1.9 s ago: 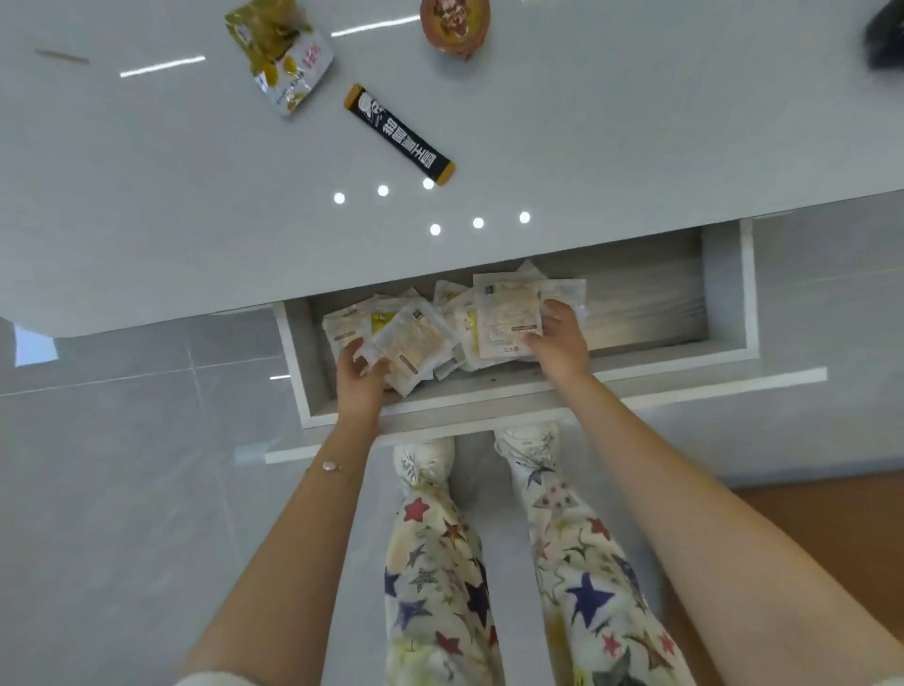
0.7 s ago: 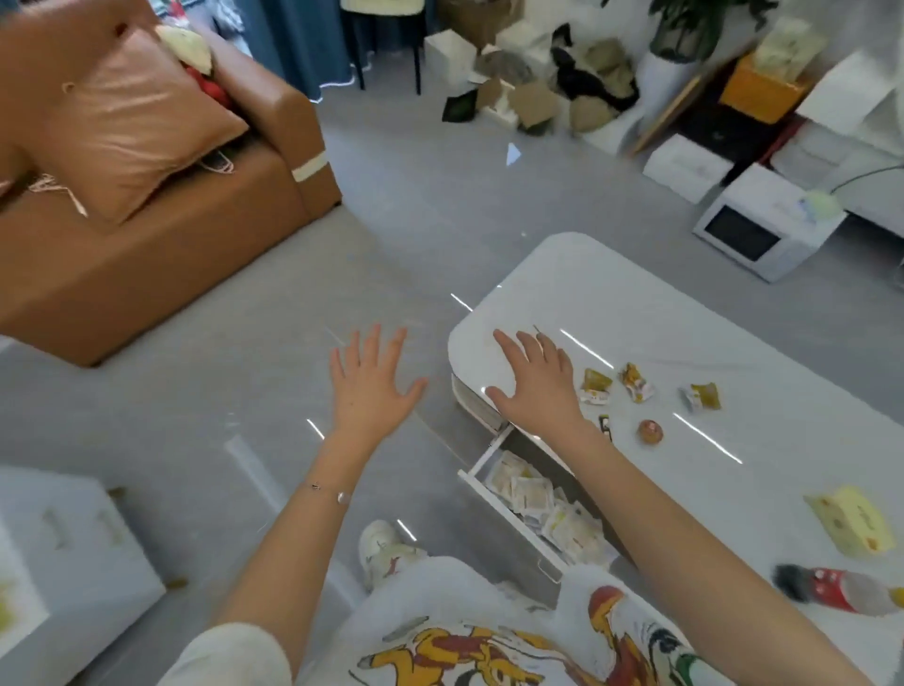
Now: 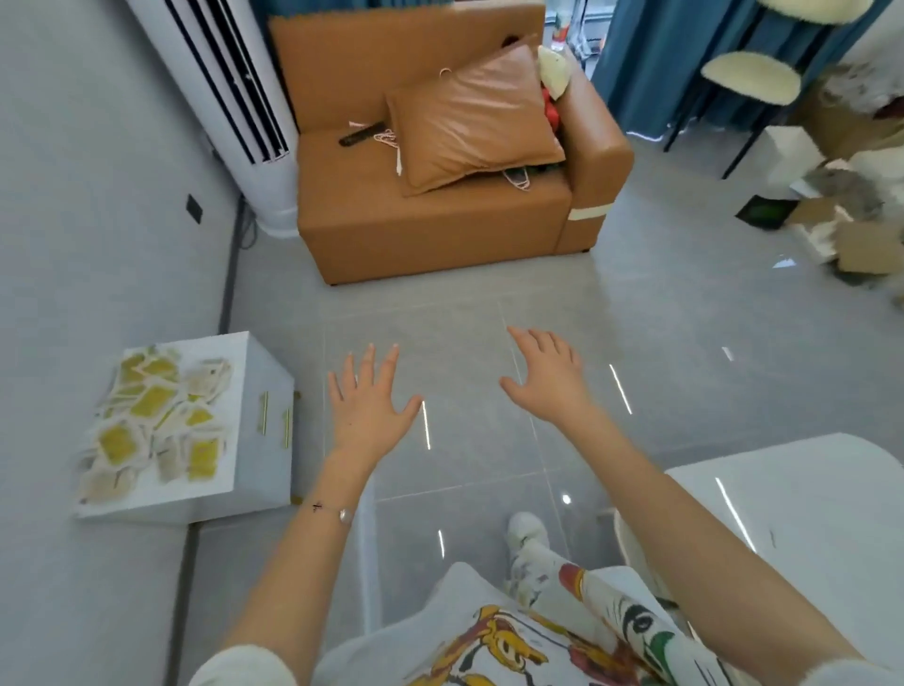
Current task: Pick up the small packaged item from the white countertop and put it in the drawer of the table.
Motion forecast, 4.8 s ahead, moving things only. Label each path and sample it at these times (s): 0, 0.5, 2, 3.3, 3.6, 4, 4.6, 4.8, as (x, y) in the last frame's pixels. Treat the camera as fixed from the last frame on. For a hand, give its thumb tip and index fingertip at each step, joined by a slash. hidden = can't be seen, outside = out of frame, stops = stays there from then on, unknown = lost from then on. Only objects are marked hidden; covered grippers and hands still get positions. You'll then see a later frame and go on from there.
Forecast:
bunch of yellow and white sachets: (203, 455) (203, 455) (203, 455) (204, 433) (194, 429) (106, 425) (115, 526) (214, 600)
bunch of white and beige sachets: (208, 379) (208, 379) (208, 379) (208, 363) (196, 347) (98, 371) (17, 501) (70, 598)
left hand: (418, 390)/(391, 341) (371, 299)/(328, 274) (170, 416)/(143, 446) (210, 436)/(202, 441) (196, 429)/(189, 436) (105, 423)/(98, 441) (122, 528)/(107, 556) (226, 602)/(228, 633)
right hand: (504, 378)/(516, 325) (438, 283)/(427, 243) (183, 364)/(167, 356) (214, 359)/(221, 352) (207, 345)/(203, 339) (107, 359)/(94, 357) (6, 475)/outside (58, 569)/(12, 597)

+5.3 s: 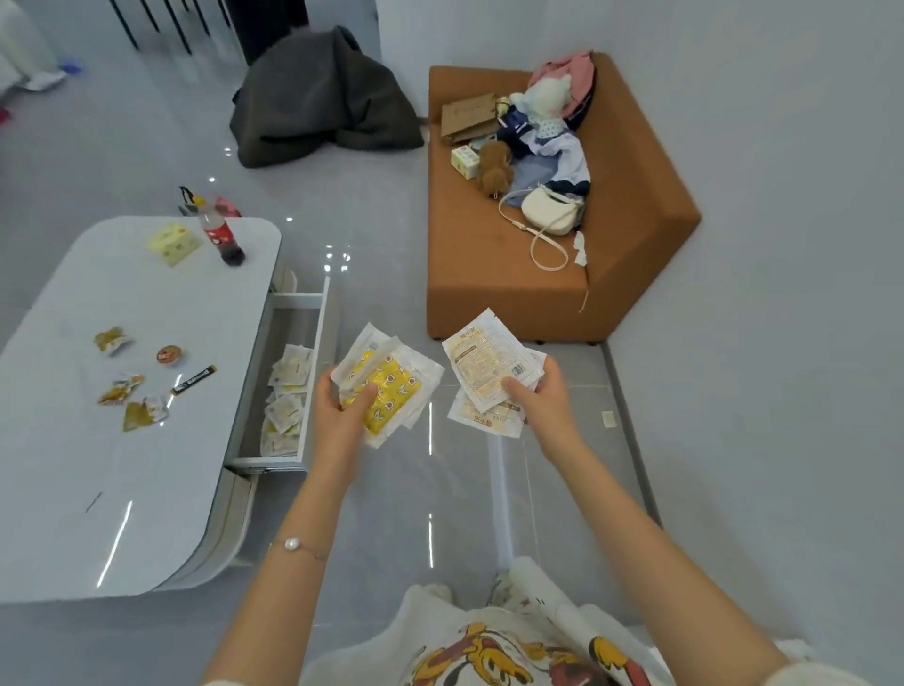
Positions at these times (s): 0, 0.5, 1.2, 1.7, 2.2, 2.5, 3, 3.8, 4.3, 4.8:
bunch of yellow and white sachets: (386, 385) (355, 316) (264, 364) (270, 409) (285, 441) (270, 427) stops
bunch of white and beige sachets: (492, 371) (429, 279) (321, 268) (291, 349) (294, 397) (277, 384) stops
left hand: (376, 386)/(353, 364) (351, 303)/(324, 299) (253, 338)/(229, 352) (254, 391)/(239, 398) (273, 425)/(264, 432) (261, 407)/(244, 422) (191, 322)/(158, 355) (301, 572)/(278, 677) outside outside
right hand: (505, 380)/(518, 357) (443, 274)/(447, 255) (324, 249)/(320, 241) (288, 328)/(281, 326) (293, 382)/(287, 381) (275, 367)/(264, 358) (206, 294)/(159, 283) (215, 519)/(119, 579) outside outside

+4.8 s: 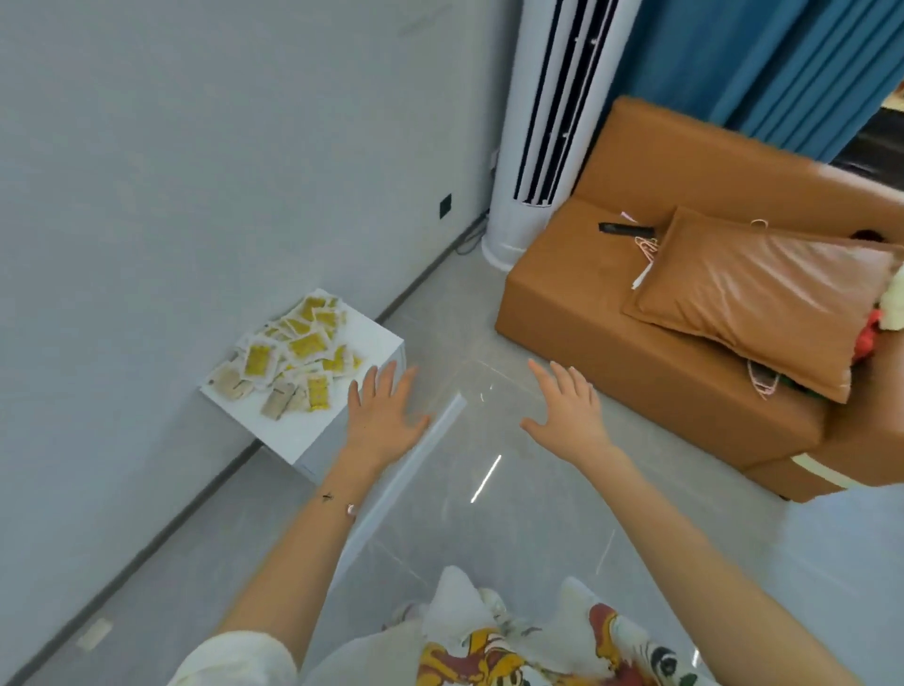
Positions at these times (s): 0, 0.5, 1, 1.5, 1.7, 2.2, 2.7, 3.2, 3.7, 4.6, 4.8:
bunch of yellow patterned sachets: (257, 359) (257, 359) (257, 359) (257, 359) (254, 360) (254, 368) (235, 359) (190, 346) (150, 515) outside outside
bunch of yellow patterned sachets: (307, 345) (307, 345) (307, 345) (307, 345) (304, 346) (309, 329) (283, 305) (240, 278) (161, 407) outside outside
left hand: (431, 408)/(409, 363) (307, 355)/(272, 333) (254, 331)/(222, 333) (274, 372)/(247, 381) (263, 362)/(233, 373) (258, 368)/(246, 374) (232, 364)/(225, 371) (190, 349)/(176, 363) (149, 522)/(141, 552) outside outside
right hand: (522, 415)/(538, 356) (398, 311)/(386, 261) (333, 290)/(326, 259) (313, 336)/(320, 309) (309, 347)/(314, 318) (314, 331)/(316, 323) (288, 303)/(286, 297) (238, 272)/(234, 263) (147, 399)/(131, 388) outside outside

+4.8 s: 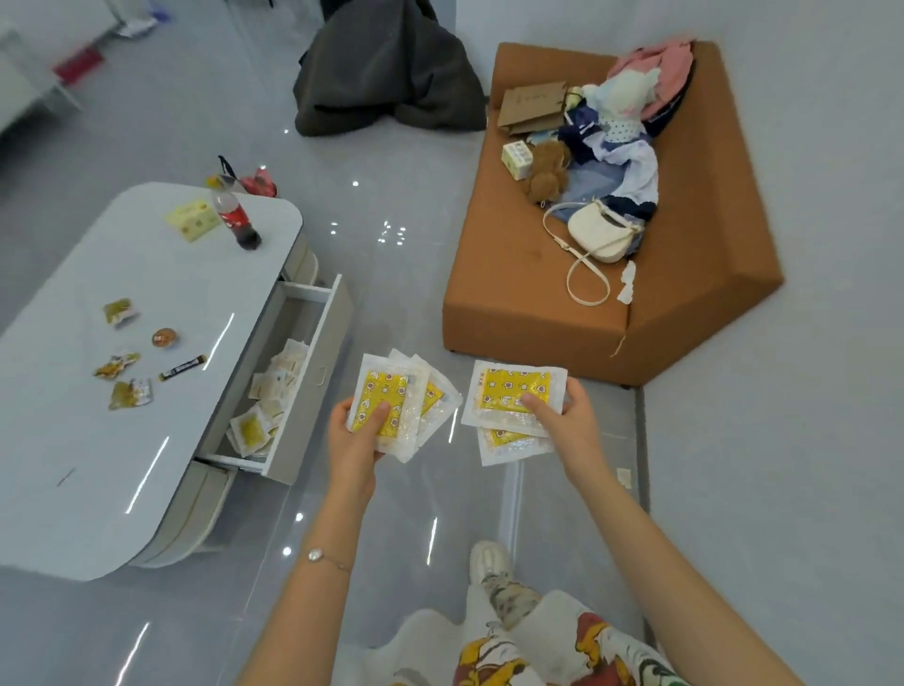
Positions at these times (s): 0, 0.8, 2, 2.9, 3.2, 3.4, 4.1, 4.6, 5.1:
bunch of yellow patterned sachets: (397, 403) (202, 341) (258, 415) (250, 396) (250, 396) (250, 396) hidden hidden hidden
bunch of yellow patterned sachets: (514, 402) (309, 259) (288, 363) (271, 349) (271, 349) (271, 349) hidden hidden hidden
left hand: (389, 405)/(367, 398) (198, 350)/(183, 358) (261, 418)/(258, 429) (139, 321)/(103, 335) (97, 302)/(47, 335) (66, 370)/outside outside outside outside
right hand: (522, 394)/(540, 376) (311, 250)/(321, 241) (288, 359)/(290, 355) (156, 275)/(130, 261) (107, 270)/(53, 259) (68, 320)/outside outside outside unknown

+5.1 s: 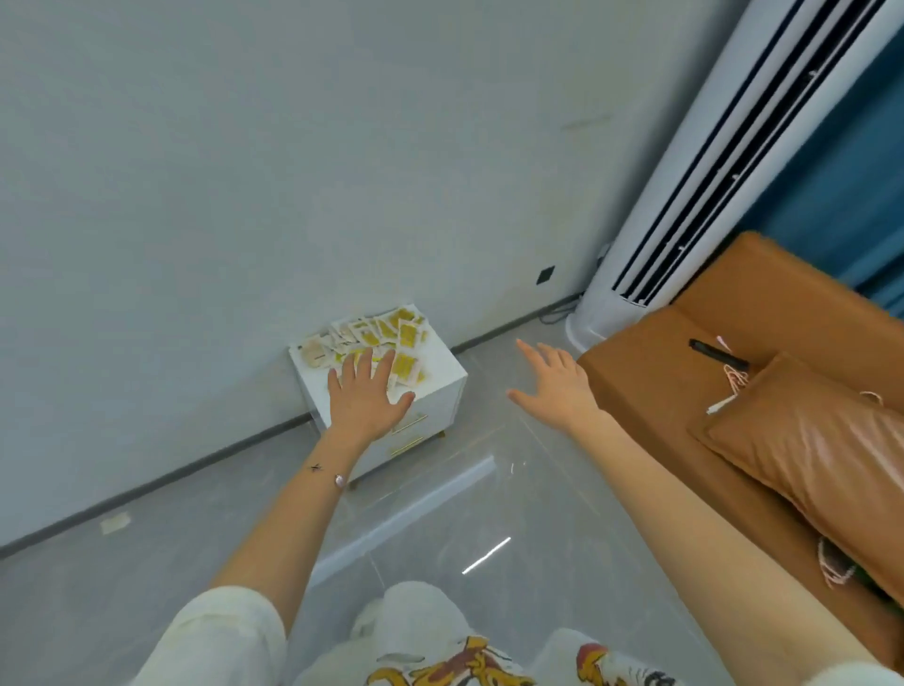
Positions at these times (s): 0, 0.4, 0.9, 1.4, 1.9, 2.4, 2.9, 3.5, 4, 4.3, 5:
bunch of white printed sachets: (314, 352) (314, 352) (314, 352) (314, 352) (307, 351) (305, 367) (311, 358) (311, 353) (316, 319) (287, 330) outside
bunch of yellow patterned sachets: (407, 325) (407, 325) (407, 325) (407, 325) (403, 325) (406, 324) (405, 315) (380, 326) (361, 290) (324, 293) (135, 578)
left hand: (410, 388)/(389, 347) (362, 331)/(338, 302) (319, 296)/(295, 279) (305, 349)/(279, 345) (316, 349)/(285, 361) (307, 370)/(299, 374) (318, 361)/(294, 359) (315, 352)/(291, 347) (322, 315)/(287, 316) (294, 326)/(261, 332) outside
right hand: (508, 387)/(521, 335) (457, 327)/(465, 286) (404, 282)/(412, 254) (398, 311)/(410, 295) (397, 328)/(407, 306) (400, 320)/(411, 315) (403, 304)/(409, 306) (380, 318)/(381, 313) (359, 274)/(364, 266) (322, 275)/(320, 264) (120, 562)/(87, 545)

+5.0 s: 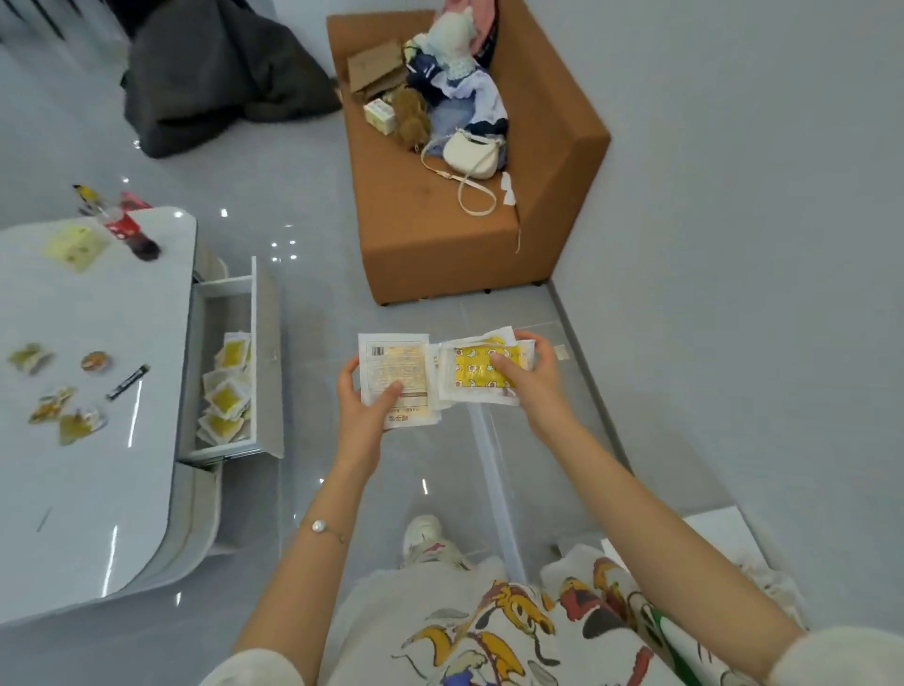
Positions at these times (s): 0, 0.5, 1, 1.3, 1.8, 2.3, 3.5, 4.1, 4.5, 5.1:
bunch of white printed sachets: (397, 379) (249, 344) (197, 284) (166, 280) (103, 331) (202, 392) (210, 417) (210, 417) hidden hidden
bunch of yellow patterned sachets: (480, 368) (336, 305) (258, 233) (214, 224) (123, 256) (204, 332) (221, 359) (221, 359) hidden hidden
left hand: (400, 386)/(367, 358) (256, 352)/(217, 340) (204, 290)/(166, 296) (177, 286)/(137, 299) (114, 331)/(83, 354) (209, 392)/(197, 402) (100, 331)/(83, 369) (99, 431)/(76, 504) (298, 592)/outside outside
right hand: (491, 359)/(510, 338) (340, 293)/(357, 273) (260, 222)/(267, 205) (211, 214)/(214, 200) (121, 249)/(121, 238) (200, 327)/(200, 322) (117, 295)/(80, 293) (57, 396)/outside (188, 571)/(104, 664) outside

